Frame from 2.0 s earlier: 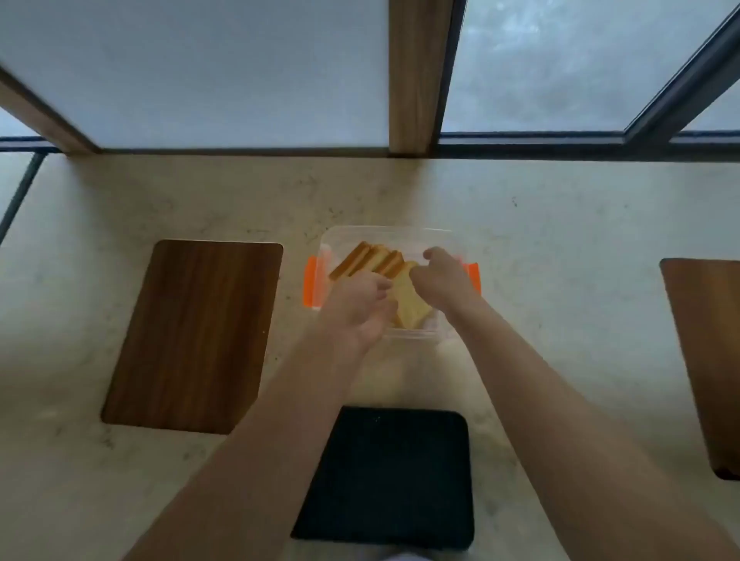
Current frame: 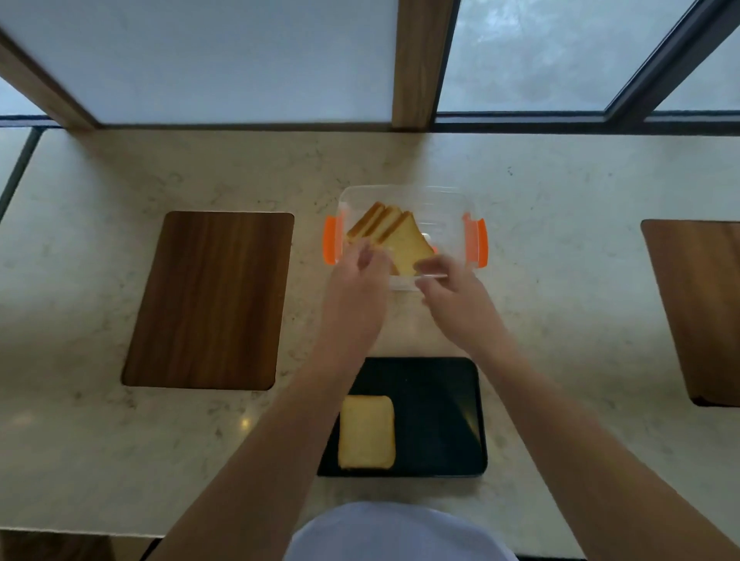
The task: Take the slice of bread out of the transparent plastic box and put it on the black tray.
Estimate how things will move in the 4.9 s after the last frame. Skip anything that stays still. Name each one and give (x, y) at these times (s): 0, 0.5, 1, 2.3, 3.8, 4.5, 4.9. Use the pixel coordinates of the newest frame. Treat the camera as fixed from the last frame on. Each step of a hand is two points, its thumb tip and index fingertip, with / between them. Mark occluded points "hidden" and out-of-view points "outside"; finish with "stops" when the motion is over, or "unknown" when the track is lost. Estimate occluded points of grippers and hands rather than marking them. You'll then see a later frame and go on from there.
slice of bread: (406, 244) (409, 245) (410, 223) (434, 428) stops
slice of bread: (386, 223) (386, 223) hidden (398, 231) (346, 400) (359, 417) (359, 417)
right hand: (419, 277)/(412, 263) (415, 232)/(413, 240) (427, 214)/(425, 220) (444, 227)/(433, 214) (364, 410)/(368, 417) (408, 231)/(398, 215) (389, 238)/(381, 231)

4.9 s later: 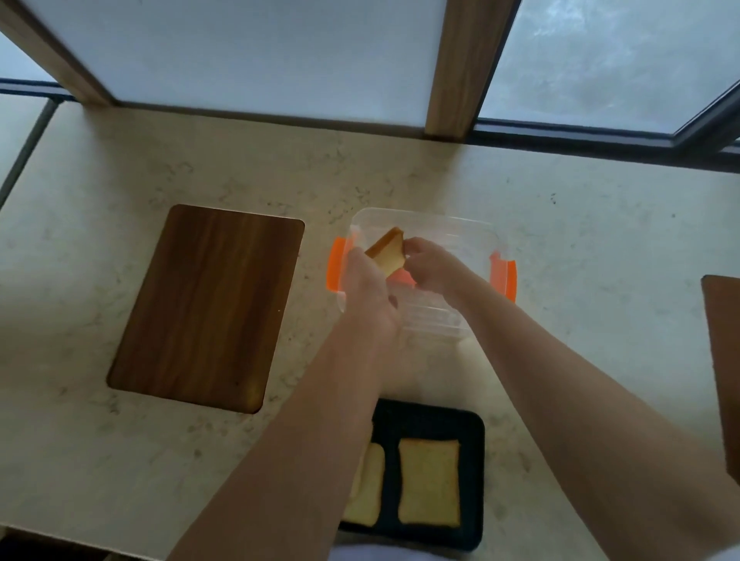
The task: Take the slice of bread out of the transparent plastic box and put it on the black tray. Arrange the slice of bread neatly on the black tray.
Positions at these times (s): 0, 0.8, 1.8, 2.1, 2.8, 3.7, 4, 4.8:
slice of bread: (386, 253) (421, 363) (414, 463) (414, 463) (423, 469) (424, 456) (436, 464) (371, 466)
left hand: (365, 241)/(379, 247) (362, 393)/(407, 366) (343, 496)/(353, 503) (361, 524)/(366, 515) (395, 502)/(391, 491) (409, 473)/(406, 462) (418, 473)/(419, 458) (345, 464)/(347, 443)
right hand: (403, 271)/(396, 259) (459, 409)/(428, 383) (450, 511)/(444, 494) (465, 499)/(464, 479) (464, 470)/(469, 443) (454, 478)/(456, 447) (457, 488)/(465, 473) (405, 484)/(403, 478)

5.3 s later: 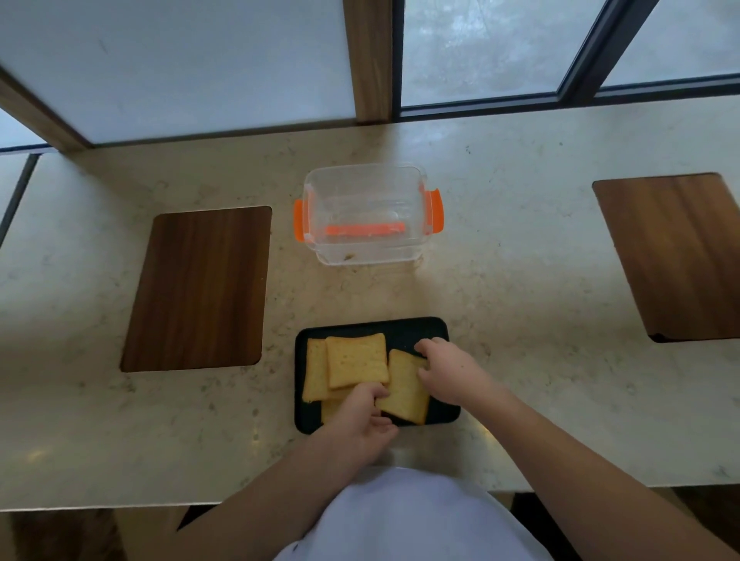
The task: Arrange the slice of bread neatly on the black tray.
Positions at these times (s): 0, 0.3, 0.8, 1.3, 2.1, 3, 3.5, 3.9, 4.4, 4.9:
slice of bread: (405, 386) (415, 383) (422, 393) (424, 395) (415, 394) stops
slice of bread: (356, 360) (356, 360) (356, 360) (356, 360) (373, 350) (416, 344) stops
left hand: (396, 397)/(385, 408) (406, 384)/(390, 388) (397, 393)/(401, 391) (407, 394)/(406, 386) (356, 345)/(357, 348) (400, 344)/(384, 334) (399, 355)/(404, 351) (309, 386)/(315, 387) (316, 401)/(318, 398) (319, 401)/(320, 405)
right hand: (419, 365)/(415, 344) (430, 374)/(435, 370) (462, 402)/(449, 408) (461, 406)/(460, 419) (400, 356)/(402, 342) (441, 358)/(450, 368) (433, 347)/(439, 344) (377, 384)/(378, 369) (369, 384)/(374, 346) (372, 381)/(368, 349)

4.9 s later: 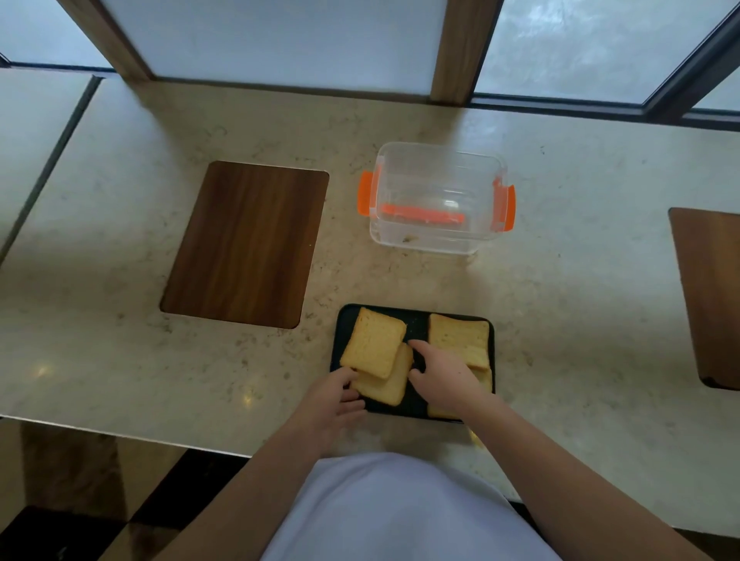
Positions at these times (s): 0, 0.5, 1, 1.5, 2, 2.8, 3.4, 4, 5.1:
slice of bread: (386, 381) (367, 372) (359, 387) (357, 395) (357, 383) stops
slice of bread: (373, 342) (390, 344) (386, 361) (385, 368) (384, 368) (373, 322) (372, 332) (366, 333) (363, 333)
left hand: (357, 378)/(353, 382) (348, 358)/(350, 352) (343, 392)/(356, 379) (339, 392)/(348, 389) (353, 355)/(352, 338) (357, 323)/(357, 306) (362, 332)/(353, 315) (349, 331)/(345, 331) (403, 371)/(400, 345)
right hand: (412, 369)/(410, 336) (412, 388)/(412, 371) (395, 412)/(396, 390) (392, 421)/(391, 400) (408, 388)/(412, 371) (394, 334)/(403, 312) (389, 339)/(399, 323) (382, 341)/(394, 324) (448, 358)/(457, 329)

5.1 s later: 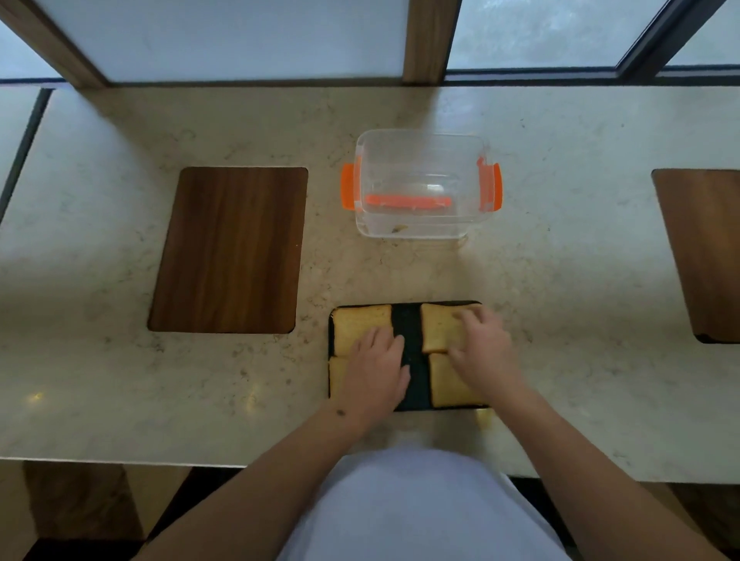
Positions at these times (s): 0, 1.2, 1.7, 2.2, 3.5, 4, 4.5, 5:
slice of bread: (452, 382) (483, 381) (480, 378) (475, 376) stops
left hand: (407, 364)/(400, 337) (440, 351)/(428, 360) (439, 350)/(430, 364) (439, 352)/(428, 364) (459, 355)/(456, 344) (464, 340)/(452, 339) (467, 337)/(454, 337) (441, 358)/(428, 329)
right hand: (449, 345)/(456, 315) (479, 346)/(484, 344) (481, 344)/(490, 348) (482, 342)/(490, 341) (499, 365)/(486, 346) (491, 364)/(483, 347) (495, 369)/(485, 351) (481, 359)/(478, 336)

